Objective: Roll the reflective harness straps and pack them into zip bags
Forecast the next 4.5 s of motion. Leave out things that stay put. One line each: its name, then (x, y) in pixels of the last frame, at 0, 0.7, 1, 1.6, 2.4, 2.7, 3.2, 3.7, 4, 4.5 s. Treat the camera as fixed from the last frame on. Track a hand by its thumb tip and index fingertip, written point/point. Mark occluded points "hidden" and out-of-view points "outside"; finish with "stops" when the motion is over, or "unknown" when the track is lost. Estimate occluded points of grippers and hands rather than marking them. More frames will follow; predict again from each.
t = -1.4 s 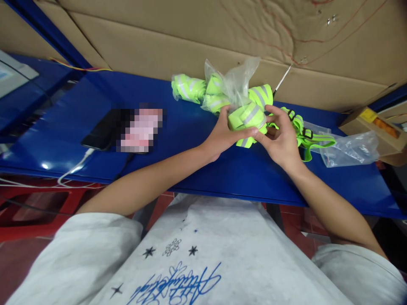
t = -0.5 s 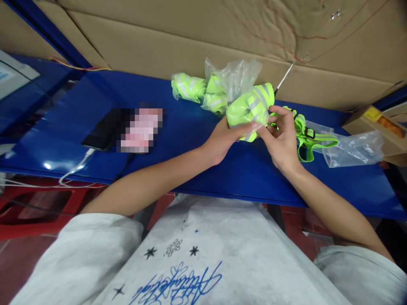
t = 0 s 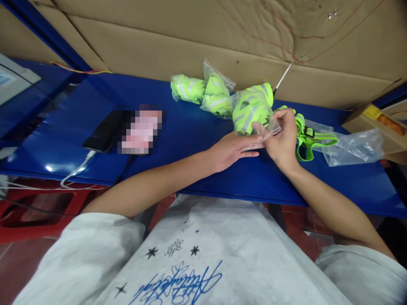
rolled neon harness in clear zip bag: (252, 115) (245, 145) (248, 145) (245, 148) (251, 157) (252, 159) (252, 163) (252, 160) (253, 162) (254, 165)
left hand: (270, 137)/(267, 134) (261, 116)/(253, 118) (259, 110)/(261, 119) (251, 101)/(260, 116) (270, 138)/(271, 134) (272, 144)/(272, 138) (275, 149)/(276, 141) (271, 142)/(265, 138) (271, 143)/(265, 141) (270, 148)/(272, 143)
right hand: (251, 125)/(271, 123) (268, 126)/(273, 121) (276, 126)/(276, 118) (277, 127)/(280, 131) (275, 140)/(279, 142) (277, 144)/(280, 146) (274, 149)/(280, 149) (275, 146)/(279, 146) (273, 151)/(279, 150) (274, 148)/(280, 149)

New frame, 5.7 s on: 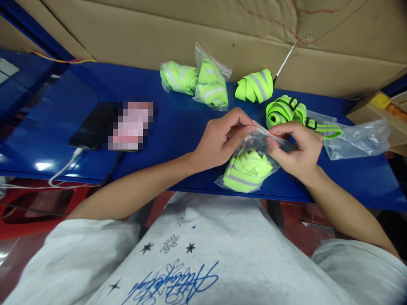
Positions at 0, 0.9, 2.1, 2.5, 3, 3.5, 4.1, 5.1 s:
rolled neon harness in clear zip bag: (249, 165) (247, 168) (237, 131) (250, 138) (329, 87) (309, 98) stops
neon reflective harness with black buckle: (291, 114) (291, 114) (291, 114) (291, 114) (291, 114) (274, 123) (257, 139) (261, 136)
left hand: (257, 130)/(253, 133) (260, 140)/(258, 138) (231, 85)/(236, 97) (240, 91)/(247, 101) (261, 126)/(260, 129) (248, 131)/(250, 126) (244, 144)/(247, 123) (246, 137)/(245, 131)
right hand: (265, 139)/(267, 136) (261, 140)/(261, 141) (281, 119)/(273, 119) (247, 161)/(250, 127) (341, 76)/(326, 94) (267, 127)/(271, 112) (263, 134)/(257, 123) (264, 131)/(269, 115)

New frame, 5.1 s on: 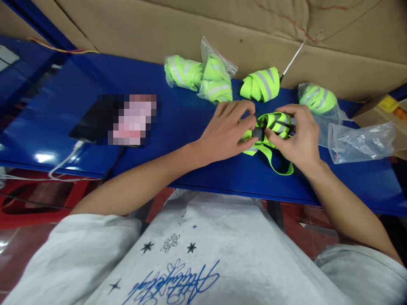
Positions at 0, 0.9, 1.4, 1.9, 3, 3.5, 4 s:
neon reflective harness with black buckle: (268, 136) (266, 137) (259, 120) (257, 110) hidden hidden hidden
left hand: (250, 136)/(249, 130) (251, 141)/(251, 133) (226, 61)/(223, 57) (190, 29)/(185, 28) unknown
right hand: (268, 130)/(274, 115) (270, 128)/(274, 116) (310, 112)/(312, 97) (293, 119)/(293, 104) unknown

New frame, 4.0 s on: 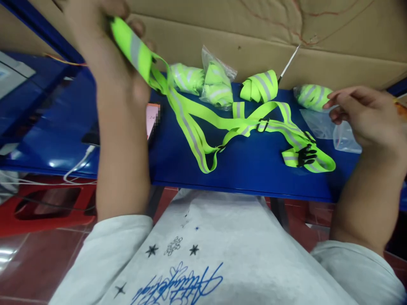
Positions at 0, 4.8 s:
right hand: (340, 88)/(327, 93) (329, 95)/(334, 66)

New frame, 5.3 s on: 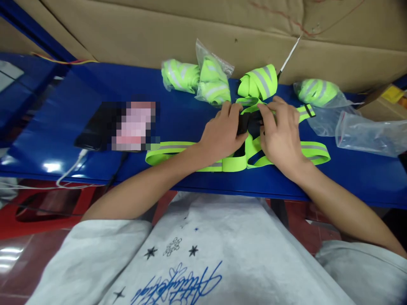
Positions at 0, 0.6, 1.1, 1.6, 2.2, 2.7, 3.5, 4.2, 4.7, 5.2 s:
neon reflective harness with black buckle: (250, 146) (250, 147) (252, 145) (253, 145) (254, 140) (253, 144) (254, 142) (258, 148) (263, 144) (252, 152)
left hand: (240, 133)/(243, 111) (248, 135)/(252, 109) (252, 132)/(256, 108) (252, 133)/(257, 106) (257, 131)/(257, 98) (255, 137)/(261, 103) (256, 140)/(264, 81) unknown
right hand: (265, 125)/(256, 104) (267, 123)/(257, 101) (276, 119)/(266, 93) (276, 118)/(264, 95) (265, 138)/(273, 87) (256, 142)/(265, 94) (259, 153)/(257, 114) (294, 152)/(273, 144) (311, 110)/(278, 112) (282, 111)/(259, 120)

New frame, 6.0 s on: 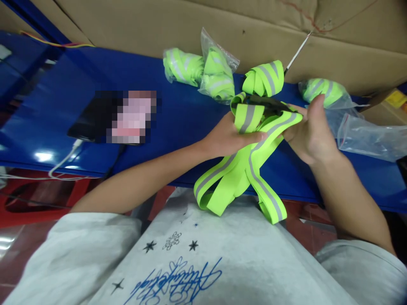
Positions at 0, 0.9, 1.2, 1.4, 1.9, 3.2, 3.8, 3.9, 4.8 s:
neon reflective harness with black buckle: (251, 152) (263, 140) (262, 144) (259, 144) (260, 145) (260, 128) (269, 103) (268, 89) (242, 113)
left hand: (275, 140)/(267, 129) (277, 151)/(294, 144) (283, 149)/(288, 144) (282, 112)/(285, 118) (286, 129)/(290, 119) (278, 109)/(278, 117) (279, 114)/(291, 121) (268, 108)/(288, 115) (231, 67)/(249, 67)
right hand: (317, 93)/(269, 126) (296, 115)/(303, 87) (303, 124)/(288, 116) (287, 129)/(277, 113) (280, 117)/(285, 107) (304, 102)/(295, 70) (277, 92)/(288, 60) (280, 70)/(286, 44) (262, 104)/(241, 64)

